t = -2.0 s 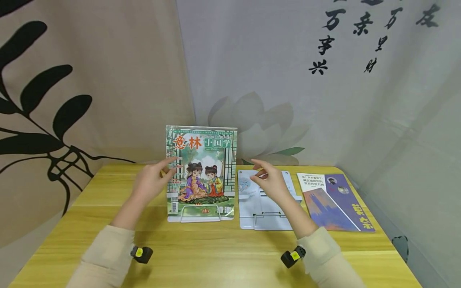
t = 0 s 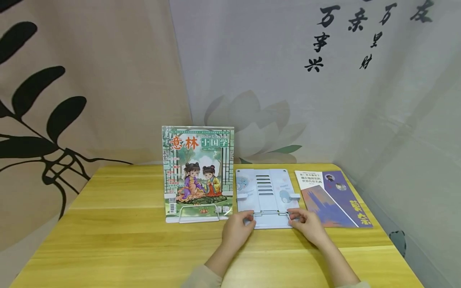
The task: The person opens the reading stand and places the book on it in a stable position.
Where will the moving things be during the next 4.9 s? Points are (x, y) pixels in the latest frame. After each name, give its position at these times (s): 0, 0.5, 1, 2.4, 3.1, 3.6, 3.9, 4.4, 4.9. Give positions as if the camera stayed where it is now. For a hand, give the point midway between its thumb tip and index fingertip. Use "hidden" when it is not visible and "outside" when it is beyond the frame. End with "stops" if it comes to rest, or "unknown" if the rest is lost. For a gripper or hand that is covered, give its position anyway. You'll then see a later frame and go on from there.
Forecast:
left hand: (250, 217) (250, 218) (252, 219) (254, 190) (249, 179) (246, 183) (245, 184) (245, 178) (248, 174)
right hand: (283, 216) (283, 217) (284, 218) (294, 194) (286, 182) (285, 182) (285, 182) (287, 178) (291, 175)

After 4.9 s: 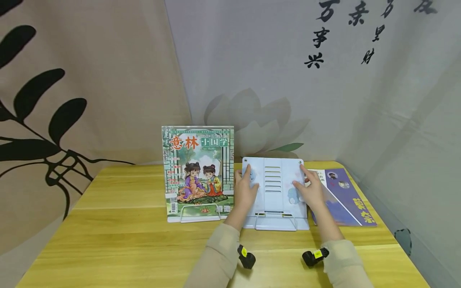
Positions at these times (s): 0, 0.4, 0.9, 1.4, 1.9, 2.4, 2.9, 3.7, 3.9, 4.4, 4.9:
light blue folding reading stand: (273, 192) (275, 193) (277, 195) (278, 194) (280, 196) (281, 200) (285, 202) (289, 199) stops
left hand: (249, 173) (249, 172) (248, 171) (247, 175) (261, 192) (272, 201) (284, 206) (260, 207) (262, 212) stops
right hand: (293, 173) (297, 173) (299, 173) (297, 166) (289, 159) (281, 159) (281, 163) (287, 163) stops

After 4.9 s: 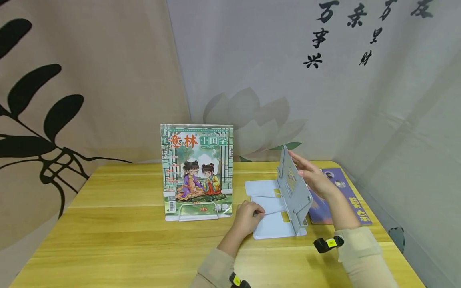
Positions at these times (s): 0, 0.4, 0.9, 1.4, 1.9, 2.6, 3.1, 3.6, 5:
light blue folding reading stand: (287, 197) (288, 197) (285, 199) (282, 200) (282, 200) (281, 200) (281, 199) (278, 202) (277, 202)
left hand: (260, 214) (260, 214) (261, 214) (262, 214) (262, 214) (280, 206) (287, 212) (271, 211) (245, 181)
right hand: (288, 161) (286, 161) (276, 166) (266, 170) (264, 169) (258, 155) (258, 157) (265, 159) (290, 169)

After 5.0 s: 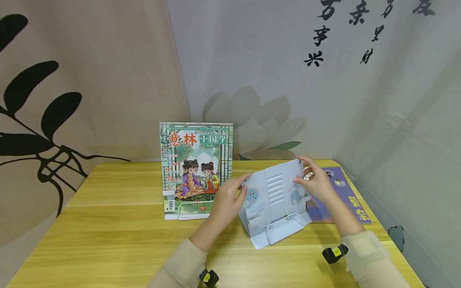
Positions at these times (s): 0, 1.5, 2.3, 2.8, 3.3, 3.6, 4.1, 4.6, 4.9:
light blue folding reading stand: (277, 202) (270, 183) stops
left hand: (245, 180) (247, 160) (250, 160) (254, 176) (281, 200) (293, 210) (304, 213) (309, 209) (312, 208)
right hand: (290, 168) (291, 159) (290, 158) (298, 169) (316, 185) (331, 192) (344, 198) stops

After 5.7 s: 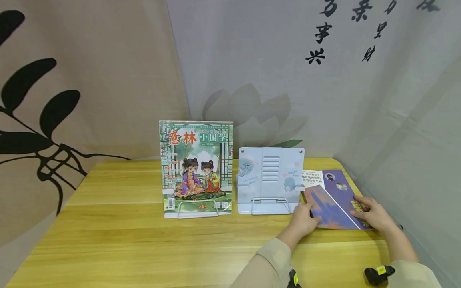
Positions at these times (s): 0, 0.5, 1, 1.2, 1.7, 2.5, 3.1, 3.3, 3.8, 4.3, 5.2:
purple and white art book: (333, 198) (335, 199) (340, 199) (342, 200) (346, 202) (333, 195) (320, 177) (315, 169) (300, 154) (287, 149) (276, 154)
left hand: (312, 209) (311, 212) (310, 212) (312, 212) (311, 203) (296, 186) (283, 171) (277, 163) (262, 149) (252, 144) (245, 148)
right hand: (347, 203) (347, 205) (351, 199) (358, 197) (371, 198) (360, 189) (348, 170) (342, 163) (326, 148) (311, 142) (298, 146)

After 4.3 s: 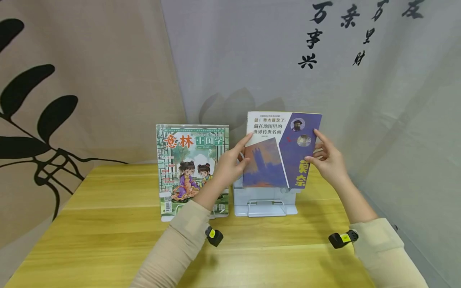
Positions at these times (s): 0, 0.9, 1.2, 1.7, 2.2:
purple and white art book: (280, 150) (270, 155) (270, 159) (269, 167) (268, 174)
left hand: (247, 146) (240, 151) (240, 155) (240, 161) (240, 166)
right hand: (305, 144) (292, 148) (292, 152) (290, 158) (290, 164)

